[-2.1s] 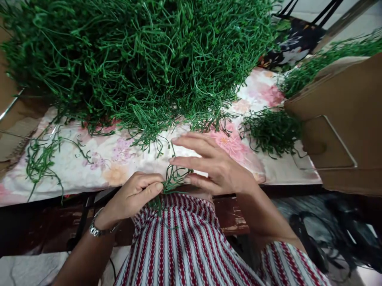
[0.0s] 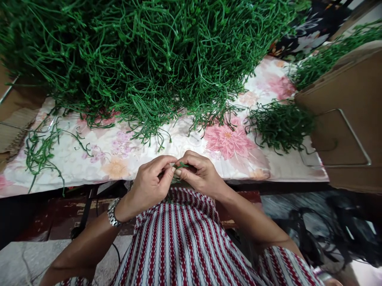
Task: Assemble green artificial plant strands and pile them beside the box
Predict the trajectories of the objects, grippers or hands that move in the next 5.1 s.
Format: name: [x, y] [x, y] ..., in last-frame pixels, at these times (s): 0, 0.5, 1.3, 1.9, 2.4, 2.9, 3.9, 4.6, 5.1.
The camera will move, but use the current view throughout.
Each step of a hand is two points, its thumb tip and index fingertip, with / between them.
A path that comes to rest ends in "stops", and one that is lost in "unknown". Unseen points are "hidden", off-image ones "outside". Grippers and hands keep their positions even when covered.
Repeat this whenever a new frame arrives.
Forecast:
green plastic plant sprig: [178, 171] [172, 184] [175, 172] [177, 179] [176, 172] [175, 169] [158, 192] [176, 167] [163, 176]
small bunch of green strands: hidden [197, 164] [186, 164] [185, 164] [184, 165] [183, 165] [200, 189] [185, 166] [179, 186]
left hand: [172, 167]/[178, 163] [174, 172]/[176, 180] [176, 161]/[177, 156] [169, 180]/[169, 189] [179, 162]/[174, 165] [176, 168]/[178, 165] [166, 176]/[167, 182] [175, 162]/[175, 163] [168, 152]/[161, 154]
right hand: [176, 170]/[176, 170] [192, 170]/[191, 175] [176, 167]/[173, 166] [182, 179]/[181, 185] [179, 167]/[180, 169] [177, 168]/[174, 165] [191, 183]/[189, 191] [173, 171]/[176, 171] [173, 180]/[172, 184]

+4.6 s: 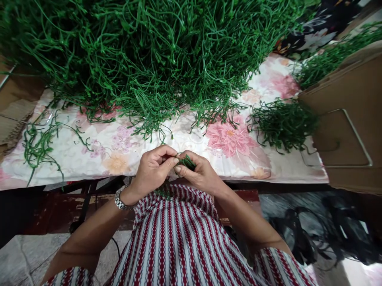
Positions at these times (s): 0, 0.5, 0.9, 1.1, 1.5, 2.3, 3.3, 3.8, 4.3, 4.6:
green plastic plant sprig: [178, 163] [165, 172] [176, 157] [176, 155] [154, 171] [176, 168] hidden hidden hidden hidden
long branched green plastic stem: hidden hidden hidden hidden hidden hidden [174, 142] [136, 163] [144, 171] [147, 175]
small bunch of green strands: [187, 162] [181, 183] [184, 158] [184, 157] [200, 179] hidden hidden hidden hidden hidden
left hand: [177, 159]/[177, 160] [171, 147]/[164, 149] [176, 152]/[174, 154] [175, 149]/[171, 150] [165, 141]/[159, 141] [181, 131]/[178, 131] [169, 157]/[164, 155] [140, 155]/[140, 145] [150, 166]/[155, 158] [152, 167]/[157, 165]
right hand: [176, 167]/[178, 167] [175, 177]/[174, 180] [177, 159]/[177, 160] [174, 160]/[175, 160] [200, 172]/[192, 175] [209, 162]/[202, 150] [154, 150]/[157, 150] [152, 143]/[145, 137] [168, 155]/[158, 152] [162, 167]/[157, 165]

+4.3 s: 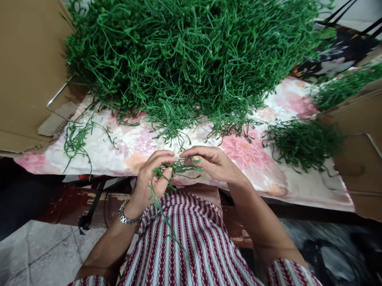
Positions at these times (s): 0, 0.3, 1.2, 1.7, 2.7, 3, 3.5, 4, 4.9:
long branched green plastic stem: [167, 172] [169, 176] [172, 176] [171, 176] [170, 164] [175, 166] [187, 179] [186, 166] [193, 183]
left hand: [172, 168]/[177, 161] [173, 170]/[178, 168] [177, 174]/[182, 175] [175, 171]/[180, 174] [180, 171]/[182, 176] [186, 172]/[181, 178] [188, 185]/[181, 195] [194, 171]/[193, 177] [202, 177]/[194, 187]
right hand: [190, 160]/[180, 157] [183, 171]/[177, 168] [187, 172]/[183, 170] [184, 173]/[182, 169] [188, 169]/[181, 166] [190, 171]/[182, 168] [196, 192]/[198, 197] [195, 173]/[189, 169] [205, 179]/[203, 184]

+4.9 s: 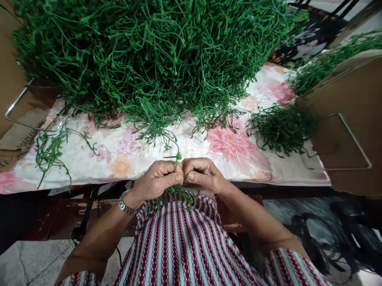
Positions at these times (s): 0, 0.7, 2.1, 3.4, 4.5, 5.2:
long branched green plastic stem: [176, 181] [177, 170] [188, 168] [185, 176] [190, 157] [191, 165]
left hand: [185, 174]/[179, 186] [184, 156]/[184, 163] [192, 155]/[187, 161] [188, 151]/[180, 161] [191, 144]/[186, 155] [189, 143]/[184, 154]
right hand: [187, 176]/[187, 181] [215, 150]/[210, 154] [194, 159]/[194, 159] [191, 163]/[190, 167] [201, 145]/[196, 144] [191, 155]/[193, 162]

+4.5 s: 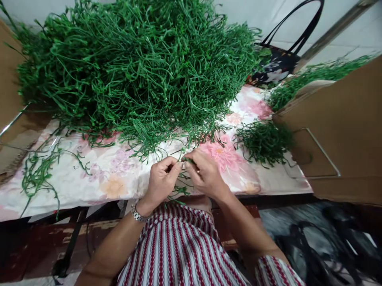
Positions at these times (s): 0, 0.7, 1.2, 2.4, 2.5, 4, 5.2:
long branched green plastic stem: [181, 175] [182, 182] [180, 178] [180, 181] [179, 179] [174, 181] [189, 184]
small bunch of green strands: hidden hidden [198, 162] [189, 172] [186, 172] [208, 169] [201, 183]
left hand: [181, 162]/[177, 172] [180, 161]/[175, 171] [179, 158]/[176, 166] [178, 172]/[177, 174] [176, 171]/[178, 174] [183, 168]/[181, 176] [186, 165]/[180, 169]
right hand: [190, 164]/[185, 163] [182, 172]/[184, 179] [191, 169]/[192, 173] [183, 173]/[182, 174] [183, 172]/[183, 176] [199, 170]/[197, 176] [189, 197]/[195, 202]

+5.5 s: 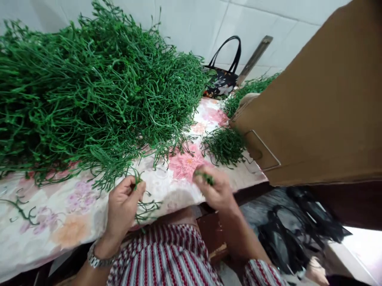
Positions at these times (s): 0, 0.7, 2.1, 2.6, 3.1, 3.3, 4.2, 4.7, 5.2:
long branched green plastic stem: [143, 200] [135, 203] [136, 201] [141, 207] [141, 202] [141, 206] [133, 215] [142, 208] [148, 207]
left hand: [142, 181]/[136, 186] [138, 179]/[135, 182] [129, 203]/[130, 205] [137, 202]/[139, 203] [138, 201]/[139, 209] [140, 203]/[142, 212] [134, 214]/[128, 229] [141, 205]/[142, 214] [143, 211]/[138, 225]
right hand: [195, 173]/[197, 182] [222, 124]/[221, 118] [146, 192]/[142, 191] [148, 198]/[144, 196] [148, 212]/[141, 206] [144, 206]/[139, 198] [153, 212]/[157, 216] [138, 218]/[141, 213] [152, 207]/[151, 211]

